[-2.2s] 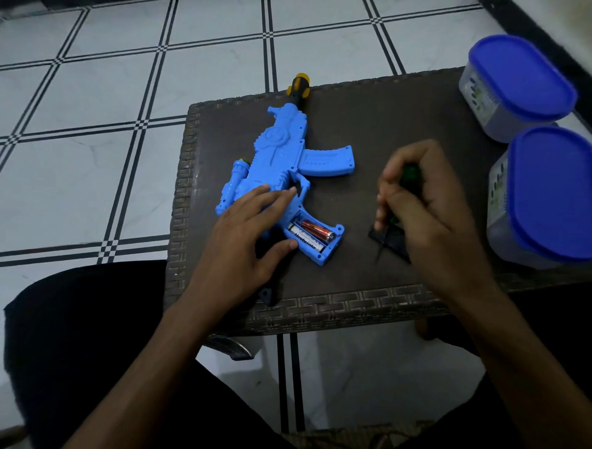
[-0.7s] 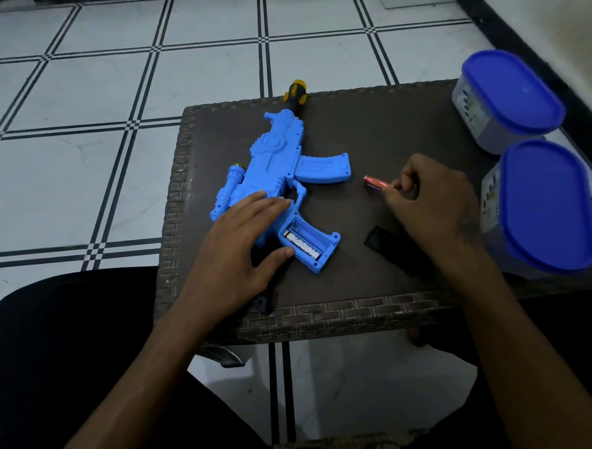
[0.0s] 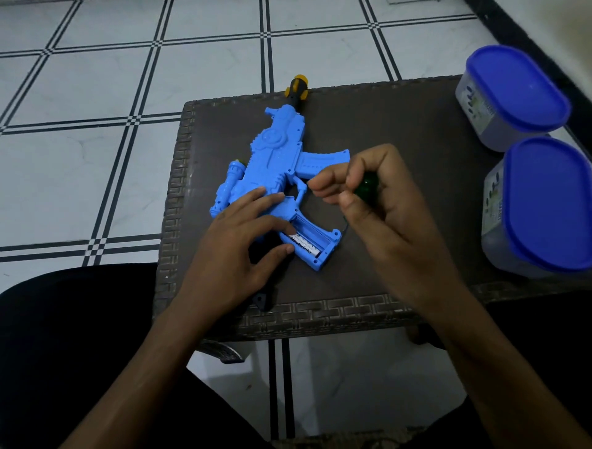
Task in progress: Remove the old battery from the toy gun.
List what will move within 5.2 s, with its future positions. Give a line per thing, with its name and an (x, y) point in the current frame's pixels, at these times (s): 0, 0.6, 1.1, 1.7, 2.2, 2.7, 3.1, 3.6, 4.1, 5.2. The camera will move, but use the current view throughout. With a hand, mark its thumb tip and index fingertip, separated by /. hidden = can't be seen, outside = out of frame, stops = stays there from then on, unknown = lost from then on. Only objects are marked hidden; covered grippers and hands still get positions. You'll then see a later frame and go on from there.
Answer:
green-handled screwdriver: (361, 196) (341, 218) (343, 218) (387, 221) (371, 225) (390, 215) (405, 207) (423, 199) hidden (347, 207)
white battery: (304, 243) (304, 243) (304, 243) (302, 239) (303, 241) (303, 241) (298, 235) (379, 196) (374, 204) hidden
left hand: (292, 246)/(291, 230) (291, 248)/(292, 230) (291, 247)/(291, 231) (292, 247)/(287, 225) (292, 247)/(286, 213) (294, 246)/(279, 201) (292, 245)/(279, 207) (292, 246)/(279, 204) (291, 246)/(279, 202) (281, 237)/(241, 175)
right hand: (345, 194)/(348, 189) (333, 193)/(339, 191) (338, 194)/(346, 194) (405, 193)/(427, 203) (332, 228)/(328, 217) (314, 253)/(303, 222) (292, 243)/(294, 230) (382, 203)/(392, 187) (379, 211)/(384, 201) (353, 192)/(361, 187)

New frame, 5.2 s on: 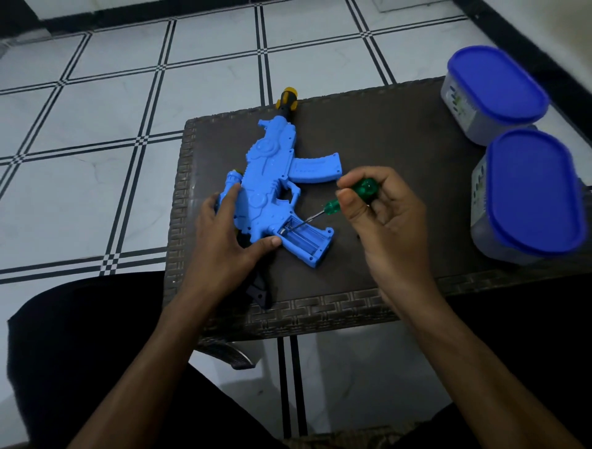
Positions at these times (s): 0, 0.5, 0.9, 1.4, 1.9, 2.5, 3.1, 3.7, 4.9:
blue toy gun: (262, 188) (264, 161) (257, 166) (262, 187) (267, 188) stops
green-handled screwdriver: (333, 206) (353, 207) (345, 205) (332, 202) (313, 208) (327, 192) (320, 204) (311, 205) (328, 191)
white battery: (284, 231) (291, 230) (292, 233) (294, 244) (294, 244) (294, 244) (294, 244) (294, 244) (299, 248)
left hand: (278, 239)/(238, 183) (269, 224)/(231, 158) (264, 228)/(229, 169) (272, 236)/(252, 191) (275, 231)/(263, 196) (285, 241)/(276, 228) (287, 244)/(278, 230) (292, 253)/(286, 236) (287, 251)/(281, 229)
right hand: (337, 192)/(344, 186) (366, 195)/(374, 190) (357, 193)/(365, 189) (341, 190)/(348, 185) (317, 190)/(320, 192) (335, 158)/(333, 164) (329, 177)/(334, 181) (311, 182)/(313, 187) (340, 155)/(339, 162)

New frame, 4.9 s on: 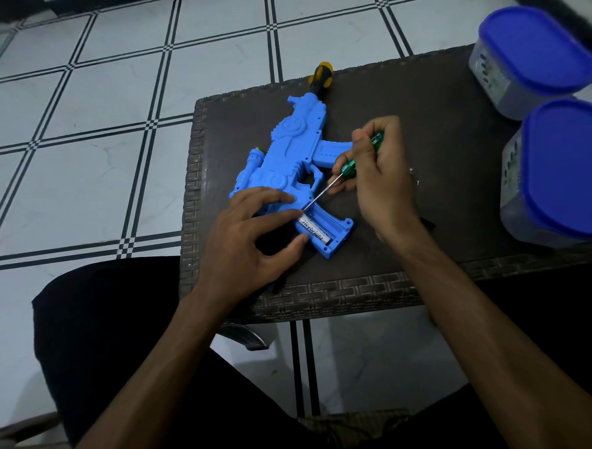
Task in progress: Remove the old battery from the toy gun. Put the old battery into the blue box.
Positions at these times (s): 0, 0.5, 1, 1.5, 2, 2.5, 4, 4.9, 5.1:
green-handled screwdriver: (347, 170) (391, 155) (360, 213) (395, 173) (436, 178) (435, 184) (460, 186) stops
white battery: (315, 231) (316, 230) (309, 223) (356, 185) (405, 180) (404, 184) (408, 193) stops
clear plastic box: (516, 83) (516, 83) (516, 83) (516, 83) (516, 83) (516, 83) (516, 83) (459, 101) (457, 103)
blue oval lid: (536, 50) (536, 50) (536, 50) (536, 50) (536, 50) (536, 50) (536, 50) (465, 69) (468, 74)
left hand: (303, 234)/(296, 211) (298, 228)/(301, 210) (294, 223)/(300, 210) (291, 220)/(290, 187) (293, 225)/(293, 195) (293, 225)/(293, 196) (309, 195)/(315, 179) (391, 91)/(406, 75) (400, 90)/(408, 68)
right hand: (361, 131)/(359, 139) (405, 110)/(399, 110) (307, 220)/(316, 212) (347, 175)/(367, 181) (397, 181)/(417, 171) (394, 189)/(412, 175) (495, 66)/(500, 40) (499, 100)/(502, 27) (512, 85)/(542, 67)

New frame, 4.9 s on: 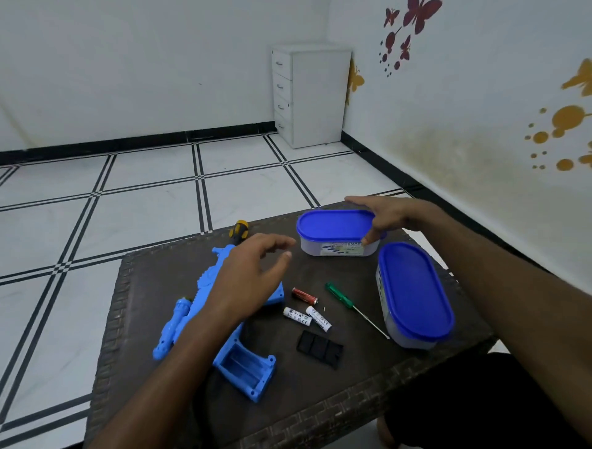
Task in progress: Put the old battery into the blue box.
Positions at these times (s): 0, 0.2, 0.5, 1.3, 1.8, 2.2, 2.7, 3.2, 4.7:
red battery: (304, 296) (304, 296) (304, 296) (304, 296) (304, 296) (304, 296) (299, 289) (326, 232) (329, 252)
white battery: (297, 317) (297, 317) (297, 317) (297, 317) (297, 317) (297, 317) (297, 317) (297, 317) (328, 242)
white battery: (318, 318) (318, 318) (318, 318) (318, 318) (318, 318) (318, 318) (318, 318) (318, 318) (346, 235)
blue oval lid: (337, 224) (341, 225) (335, 222) (335, 210) (316, 194) (263, 211) (244, 224) (232, 229) (254, 228)
left hand: (286, 252)/(294, 240) (293, 248)/(297, 233) (324, 235)/(306, 210) (345, 232)/(312, 227) (325, 185)/(317, 216) (266, 202)/(272, 229) (254, 213)/(257, 243) (244, 218)/(244, 241) (264, 222)/(266, 239)
right hand: (361, 243)/(351, 200) (366, 233)/(381, 219) (365, 214)/(364, 206) (345, 206)/(356, 204) (363, 193)/(354, 205) (313, 255)/(311, 252) (298, 290)/(297, 276) (330, 236)/(321, 226) (328, 248)/(337, 239)

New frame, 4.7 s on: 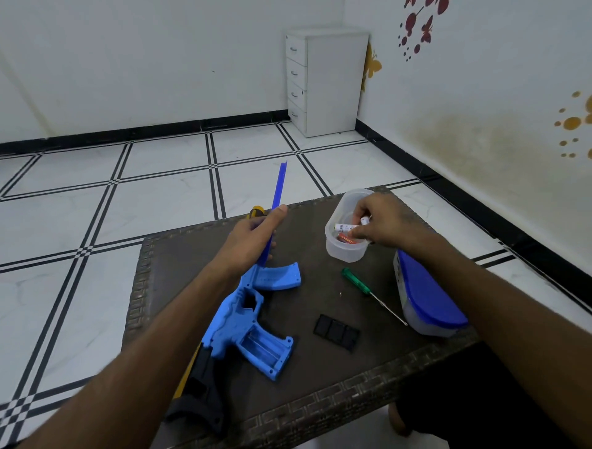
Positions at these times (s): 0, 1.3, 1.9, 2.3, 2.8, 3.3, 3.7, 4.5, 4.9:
clear plastic box: (352, 228) (357, 229) (356, 229) (356, 229) (356, 229) (356, 229) (359, 236) (378, 214) (378, 214)
blue oval lid: (275, 209) (358, 212) (356, 216) (355, 217) (355, 217) (355, 218) (360, 219) (379, 197) (379, 197)
clear plastic box: (426, 302) (426, 302) (426, 302) (426, 302) (426, 302) (426, 302) (426, 302) (428, 298) (431, 281)
blue oval lid: (433, 285) (433, 285) (433, 285) (433, 285) (433, 285) (433, 285) (433, 285) (435, 278) (439, 262)
left hand: (283, 205)/(284, 224) (374, 235)/(336, 206) (371, 233)/(333, 202) (368, 236)/(337, 209) (367, 237)/(336, 211) (368, 239)/(336, 211) (362, 259)/(342, 215) (356, 236)/(358, 227) (349, 252)/(355, 250)
right hand: (345, 234)/(355, 225) (374, 189)/(372, 184) (372, 195)/(363, 192) (372, 197)/(363, 195) (349, 186)/(361, 192) (349, 189)/(363, 191) (386, 192)/(390, 200) (404, 273)/(426, 236) (445, 293)/(424, 231)

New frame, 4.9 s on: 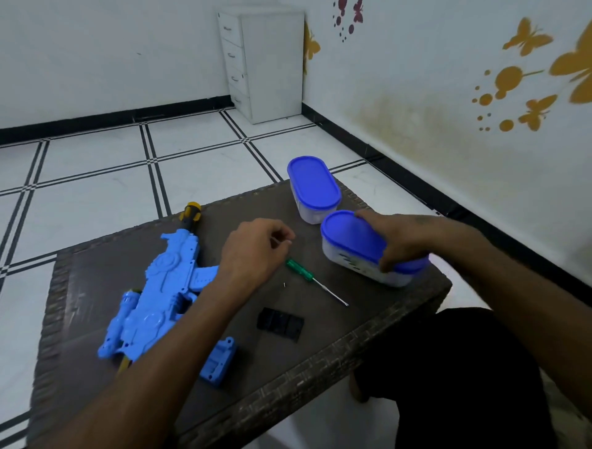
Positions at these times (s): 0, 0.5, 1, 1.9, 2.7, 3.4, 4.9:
clear plastic box: (368, 259) (375, 260) (378, 267) (365, 262) (364, 262) (367, 259) (374, 269)
blue oval lid: (373, 241) (375, 240) (380, 246) (361, 239) (356, 238) (346, 222) (365, 282)
left hand: (287, 241)/(293, 238) (349, 258)/(336, 223) (364, 261)/(351, 268) (403, 260)/(326, 220) (393, 246)/(326, 222) (371, 214)/(368, 231) (322, 231)/(333, 254)
right hand: (379, 269)/(359, 212) (395, 243)/(421, 237) (393, 224)/(397, 218) (347, 222)/(368, 198) (383, 200)/(368, 205) (389, 239)/(385, 229) (357, 242)/(354, 230)

